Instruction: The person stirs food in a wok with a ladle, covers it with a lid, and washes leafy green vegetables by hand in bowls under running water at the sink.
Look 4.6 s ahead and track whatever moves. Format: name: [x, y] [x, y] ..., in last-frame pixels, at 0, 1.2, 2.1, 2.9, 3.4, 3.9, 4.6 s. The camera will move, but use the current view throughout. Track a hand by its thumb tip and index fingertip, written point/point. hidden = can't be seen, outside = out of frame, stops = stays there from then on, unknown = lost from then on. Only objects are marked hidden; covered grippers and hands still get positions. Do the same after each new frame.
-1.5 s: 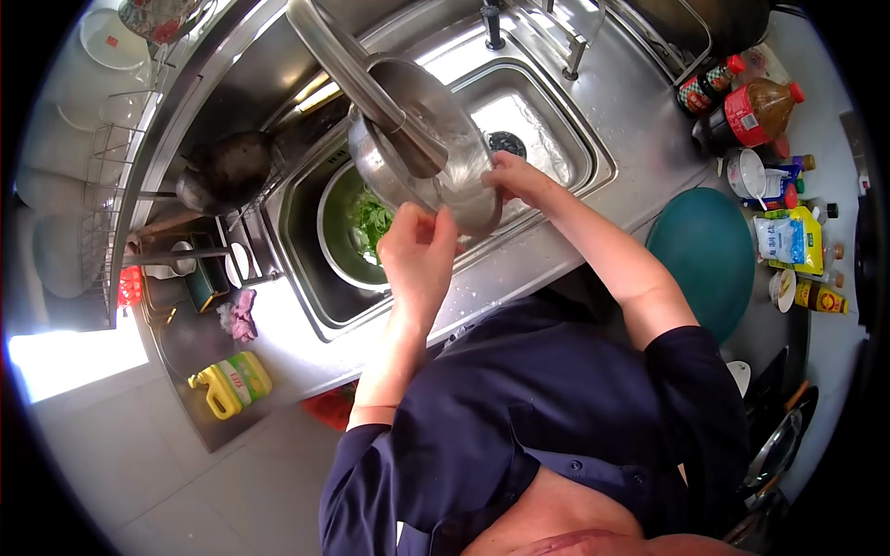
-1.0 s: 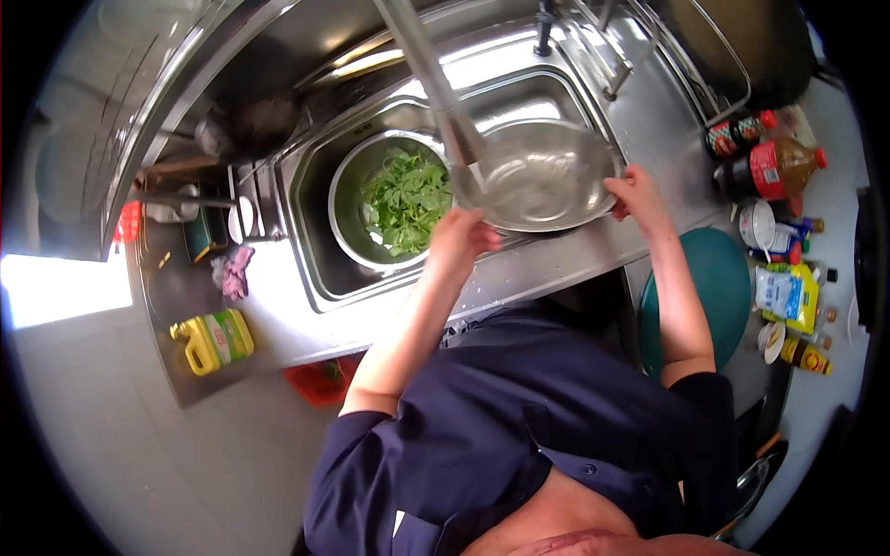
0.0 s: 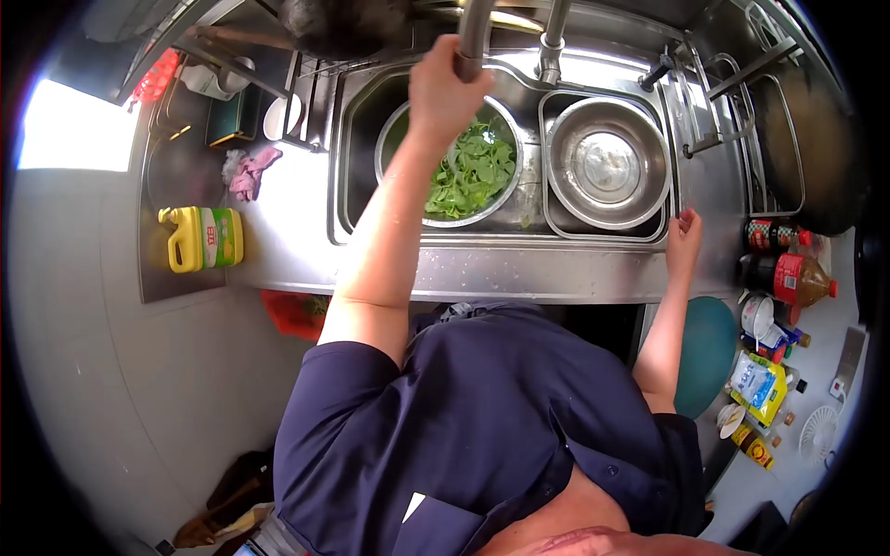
large deep steel bowl: [452, 161] [470, 163] [429, 177] [433, 189] [441, 187] [456, 185] [456, 184]
curved steel faucet spout: [476, 21] outside stops
pile of leafy greens: [469, 172] [440, 164] [426, 181] [429, 214] [428, 181] [443, 198] [430, 207]
left hand: [490, 74]/[472, 52] [409, 192]/[410, 192] [370, 242]/[365, 238] [377, 261]/[381, 265] [378, 260]/[379, 254] [378, 249]/[377, 236] [378, 252]/[372, 230]
right hand: [673, 217]/[685, 207] [467, 177]/[463, 158] [425, 190]/[411, 148] [454, 218]/[431, 182] [435, 163]/[431, 145] [447, 173]/[447, 135] [462, 206]/[463, 147]

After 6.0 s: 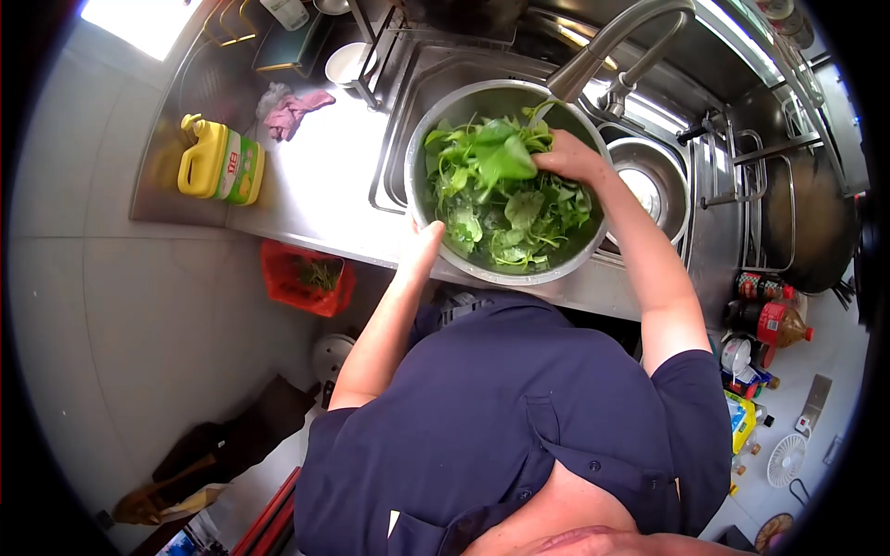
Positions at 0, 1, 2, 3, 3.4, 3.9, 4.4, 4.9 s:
large deep steel bowl: [509, 182] [505, 183] [467, 146] [495, 156] stops
pile of leafy greens: [506, 189] [537, 175] [480, 152] [512, 161] [506, 162] [499, 172] [502, 164] [504, 163]
left hand: [438, 227]/[433, 206] [438, 215]/[430, 205] [386, 139]/[387, 123] [429, 165]/[429, 152] [445, 173]/[440, 169] [483, 161]/[495, 135] [475, 130]/[490, 139] [484, 185]/[491, 152]
right hand: [529, 162]/[525, 142] [563, 184]/[554, 171] [560, 181]/[558, 179] [581, 168]/[581, 168] [559, 176]/[567, 170] [512, 190]/[500, 168] [499, 148]/[499, 136] [508, 187]/[507, 170]

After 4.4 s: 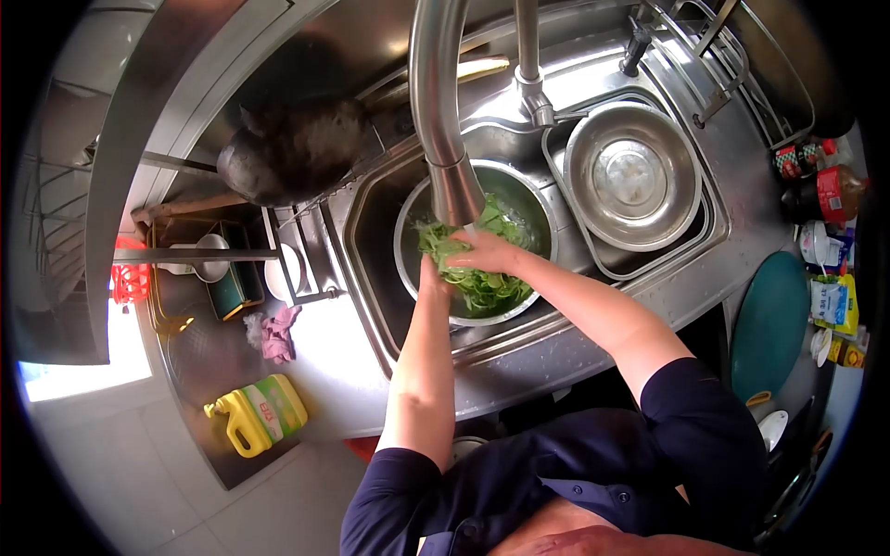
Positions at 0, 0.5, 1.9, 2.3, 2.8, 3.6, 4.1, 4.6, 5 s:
pile of leafy greens: [476, 260] [481, 245] [477, 258] [467, 266] [472, 264] [471, 252] [460, 265] [499, 276] [482, 268]
left hand: [430, 241]/[450, 236] [477, 279]/[461, 244] [456, 334]/[449, 318] [455, 336]/[441, 323] [437, 333]/[428, 327] [425, 334]/[421, 337] [424, 330]/[422, 331] [451, 236]/[474, 222] [457, 267]/[438, 233]
right hand: [457, 263]/[451, 242] [500, 266]/[488, 247] [478, 273]/[473, 246] [443, 250]/[442, 221] [473, 266]/[465, 251] [479, 221]/[473, 205] [473, 254]/[473, 250] [444, 275]/[451, 262] [490, 266]/[483, 249]

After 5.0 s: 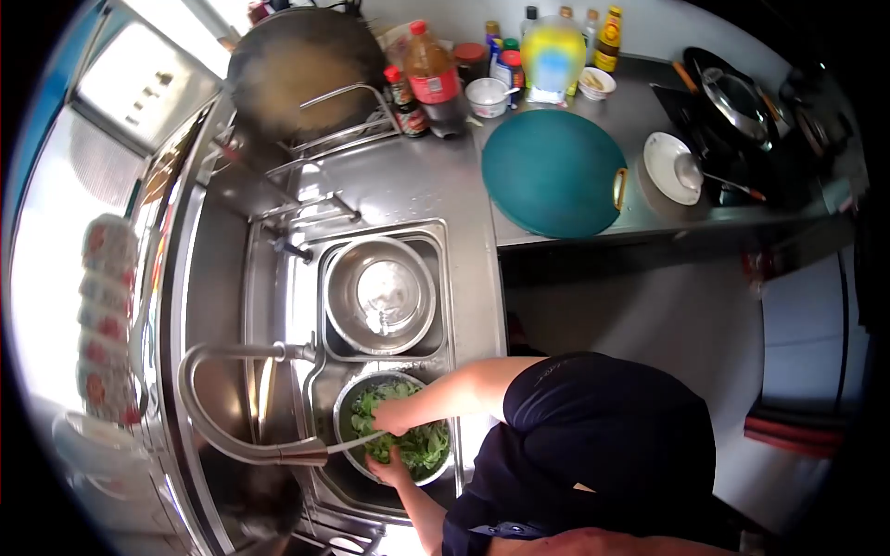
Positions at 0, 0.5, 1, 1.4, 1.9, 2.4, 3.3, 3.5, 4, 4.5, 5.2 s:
pile of leafy greens: [403, 432] [392, 422] [394, 423] [398, 421] [390, 422] [392, 425] [396, 423] [387, 419] [397, 427] [397, 424] [404, 427]
left hand: [398, 447]/[371, 447] [392, 427]/[371, 420] [393, 441]/[376, 434] [415, 432]/[385, 417] [375, 441]/[375, 434] [382, 443]/[361, 443] [396, 428]/[384, 428] [374, 442]/[369, 436] [398, 432]/[383, 431] [403, 433]/[376, 425] [403, 447]/[387, 445]
right hand: [395, 431]/[384, 429] [400, 407]/[387, 402] [416, 415]/[400, 416] [411, 412]/[398, 416] [376, 432]/[365, 427] [384, 408]/[365, 400] [398, 428]/[394, 428] [369, 429]/[369, 428] [405, 409]/[387, 412] [398, 419]/[388, 416] [399, 410]/[388, 411]

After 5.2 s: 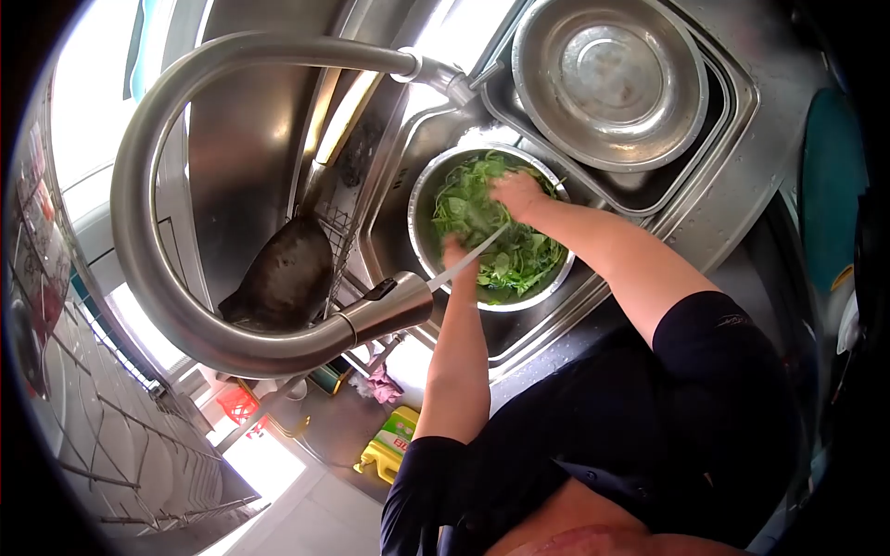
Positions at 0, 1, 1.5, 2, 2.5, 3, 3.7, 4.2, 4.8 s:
pile of leafy greens: [495, 227] [500, 231] [494, 226] [494, 226] [494, 231] [492, 223] [501, 235] [505, 246] [503, 237]
handful of leafy greens: hidden hidden hidden hidden hidden hidden hidden [532, 212] [613, 97]
left hand: [475, 243]/[458, 228] [481, 236]/[471, 220] [478, 241]/[463, 227] [484, 243]/[468, 233] [466, 261]/[452, 241] [495, 239]/[476, 218] [444, 260]/[457, 229] [472, 232]/[453, 218] [503, 229]/[490, 211]
right hand: [510, 212]/[493, 202] [481, 230]/[470, 219] [501, 230]/[486, 223] [506, 219]/[490, 208] [483, 223]/[463, 207] [513, 222]/[495, 218] [481, 246]/[471, 219] [531, 203]/[521, 168] [535, 213]/[524, 202]

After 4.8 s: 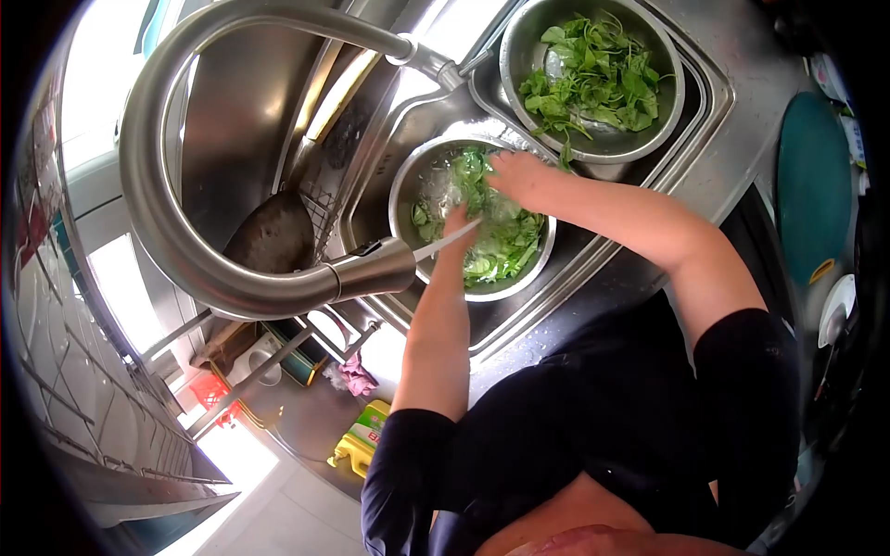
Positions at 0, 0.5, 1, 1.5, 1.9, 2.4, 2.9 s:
pile of leafy greens: [483, 227] [480, 233] [478, 228] [482, 228] [483, 234] [489, 241] [487, 252]
handful of leafy greens: hidden hidden hidden hidden [444, 201] [523, 100] [582, 78]
left hand: [482, 221]/[470, 203] [478, 246]/[453, 224] [442, 213]/[442, 200] [457, 219]/[448, 205] [426, 233]/[430, 199] [441, 235]/[441, 235] [469, 224]/[457, 188]
right hand: [515, 201]/[504, 190] [493, 214]/[474, 210] [467, 190]/[450, 183] [476, 195]/[468, 188] [450, 220]/[438, 199] [536, 118]/[516, 91] [501, 237]/[480, 212]

